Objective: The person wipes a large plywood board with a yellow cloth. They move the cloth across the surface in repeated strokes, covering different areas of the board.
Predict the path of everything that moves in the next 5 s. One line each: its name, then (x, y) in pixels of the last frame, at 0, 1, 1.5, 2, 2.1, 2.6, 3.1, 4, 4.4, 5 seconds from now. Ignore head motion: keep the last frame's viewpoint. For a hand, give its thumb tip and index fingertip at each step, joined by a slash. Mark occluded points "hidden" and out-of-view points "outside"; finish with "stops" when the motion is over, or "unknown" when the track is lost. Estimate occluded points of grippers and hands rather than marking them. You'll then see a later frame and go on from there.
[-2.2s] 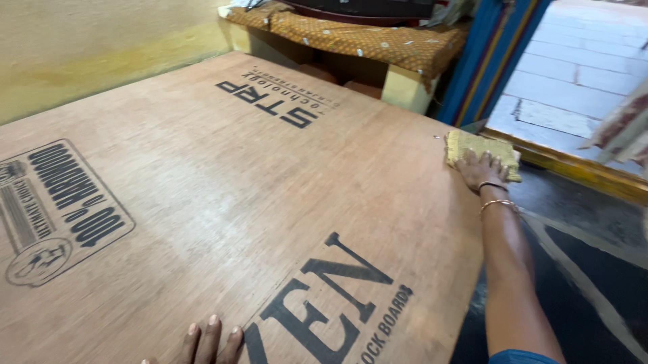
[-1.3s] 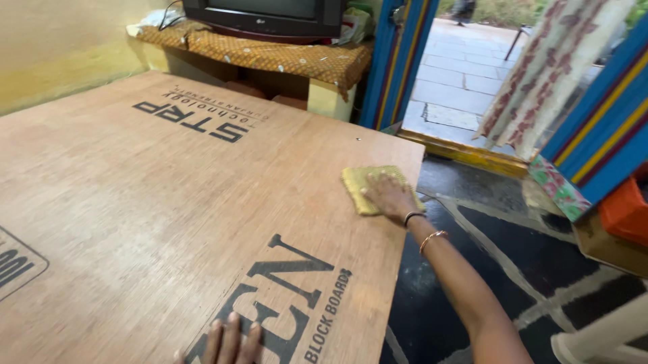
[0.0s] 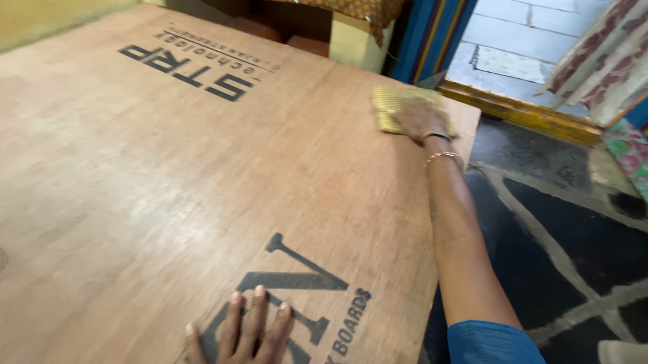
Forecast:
yellow checked cloth: (410, 110) (357, 318) outside (327, 332) outside outside (377, 215) outside (320, 236) outside
left hand: (287, 338)/(282, 306) outside outside outside outside outside outside outside outside outside
right hand: (393, 115)/(404, 100) (351, 357)/(335, 290) outside outside/(303, 299) outside outside (351, 226)/(364, 195) outside (300, 255)/(302, 212) outside

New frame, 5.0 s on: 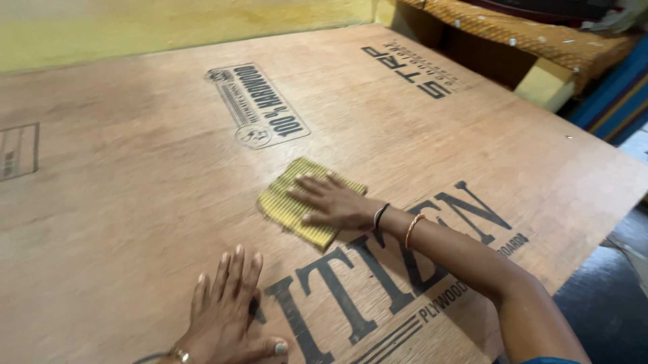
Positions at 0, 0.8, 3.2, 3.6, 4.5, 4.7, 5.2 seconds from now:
yellow checked cloth: (309, 201) (451, 190) outside (361, 189) outside (245, 296) (145, 179)
left hand: (284, 343)/(256, 256) (185, 362)/(164, 309) outside/(20, 342) outside/(67, 339) outside/(294, 344) (282, 320)/(285, 270) (187, 171)/(170, 153)
right hand: (304, 220)/(290, 190) (438, 197)/(436, 174) outside (347, 204)/(340, 177) (266, 252)/(249, 226) (279, 222)/(268, 198) (278, 234)/(268, 205)

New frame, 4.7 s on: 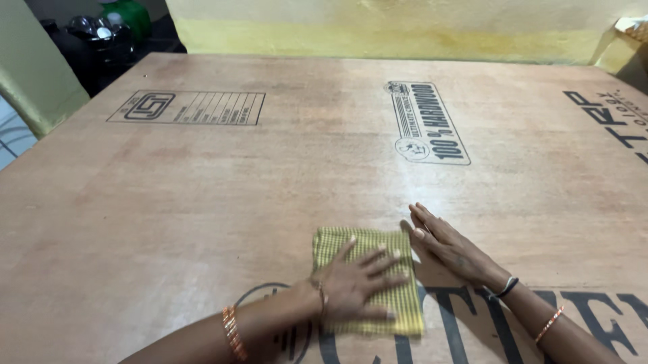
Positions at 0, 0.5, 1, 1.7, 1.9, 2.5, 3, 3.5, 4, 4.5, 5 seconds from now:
yellow checked cloth: (367, 280) (317, 153) (210, 207) (135, 297) (36, 283) outside outside (120, 197) (330, 164) (69, 180) (12, 221)
left hand: (395, 319)/(408, 277) (349, 157)/(339, 139) (250, 206)/(238, 180) (187, 290)/(165, 257) (95, 252)/(70, 234) outside/(256, 334) outside (163, 188)/(143, 168) (353, 176)/(352, 152) (103, 156)/(78, 150) (31, 195)/outside
right hand: (418, 230)/(411, 205) (409, 242)/(406, 211) (408, 241)/(405, 208) (334, 284)/(318, 244) (336, 283)/(319, 242) (340, 278)/(319, 243) (341, 277)/(320, 240) (328, 279)/(305, 245) (331, 282)/(316, 248) (333, 276)/(318, 247) (339, 278)/(321, 248)

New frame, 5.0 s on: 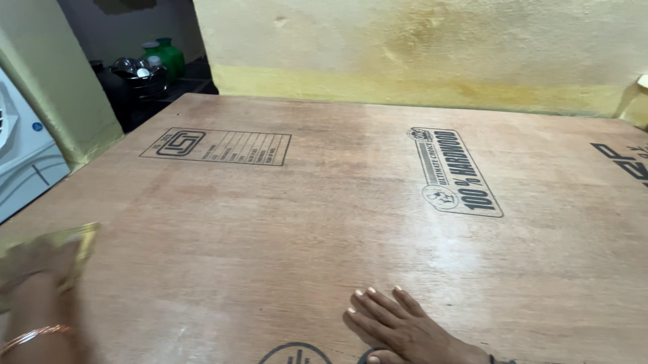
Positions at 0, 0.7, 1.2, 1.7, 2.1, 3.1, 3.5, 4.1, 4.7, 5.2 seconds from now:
yellow checked cloth: (43, 263) (410, 204) (467, 329) (387, 239) (472, 316) (501, 204) outside (591, 308) outside outside
left hand: (65, 238)/(29, 235) (446, 216)/(428, 194) outside/(512, 328) (427, 253)/(413, 228) (500, 309)/(487, 297) (436, 333)/(426, 289) (447, 341)/(449, 291) (427, 348)/(418, 298) (401, 337)/(399, 297) (458, 357)/(480, 315)
right hand: (371, 356)/(350, 314) (429, 256)/(410, 246) (547, 199)/(523, 187) (524, 205)/(498, 191) (483, 253)/(465, 233) (482, 203)/(488, 193) outside (566, 310)/(571, 290) outside/(550, 354) outside

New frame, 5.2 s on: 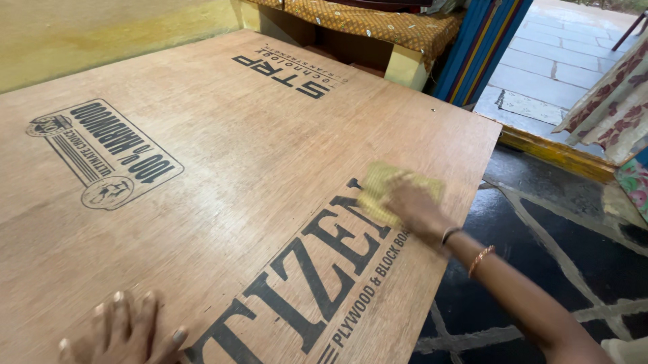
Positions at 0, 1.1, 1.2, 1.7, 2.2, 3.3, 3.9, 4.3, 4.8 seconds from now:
yellow checked cloth: (400, 195) (291, 131) (230, 142) (150, 188) (428, 120) (383, 109) (428, 132) (372, 169) (294, 258)
left hand: (198, 330)/(189, 282) (326, 242)/(301, 209) (325, 241)/(300, 208) (323, 238)/(299, 206) (324, 236)/(302, 210) (324, 233)/(303, 207) (324, 235)/(301, 207) (322, 242)/(299, 204) outside/(138, 330)
right hand: (382, 201)/(387, 180) (266, 138)/(279, 130) (209, 160)/(216, 140) (159, 211)/(132, 193) (410, 119)/(419, 112) (366, 111)/(372, 100) (413, 140)/(418, 125) (367, 187)/(358, 164) (314, 289)/(280, 259)

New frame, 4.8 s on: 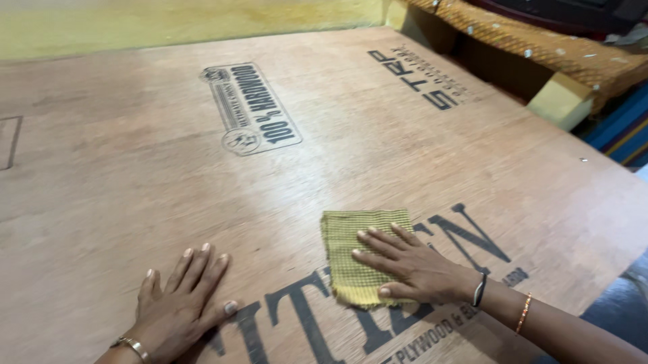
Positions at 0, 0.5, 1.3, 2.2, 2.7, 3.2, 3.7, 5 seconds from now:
yellow checked cloth: (369, 256) (273, 328) (261, 218) (312, 134) (169, 168) (392, 137) (348, 156) (336, 262)
left hand: (234, 302)/(226, 260) (221, 304)/(214, 263) (226, 312)/(199, 254) (226, 309)/(209, 260) (234, 307)/(202, 257) (231, 305)/(196, 257) (225, 309)/(206, 258) (232, 305)/(206, 248)
right hand: (380, 292)/(354, 251) outside/(258, 330) (256, 250)/(244, 213) (287, 143)/(293, 125) (153, 187)/(156, 166) (365, 137)/(379, 127) (329, 167)/(336, 148) (331, 298)/(320, 253)

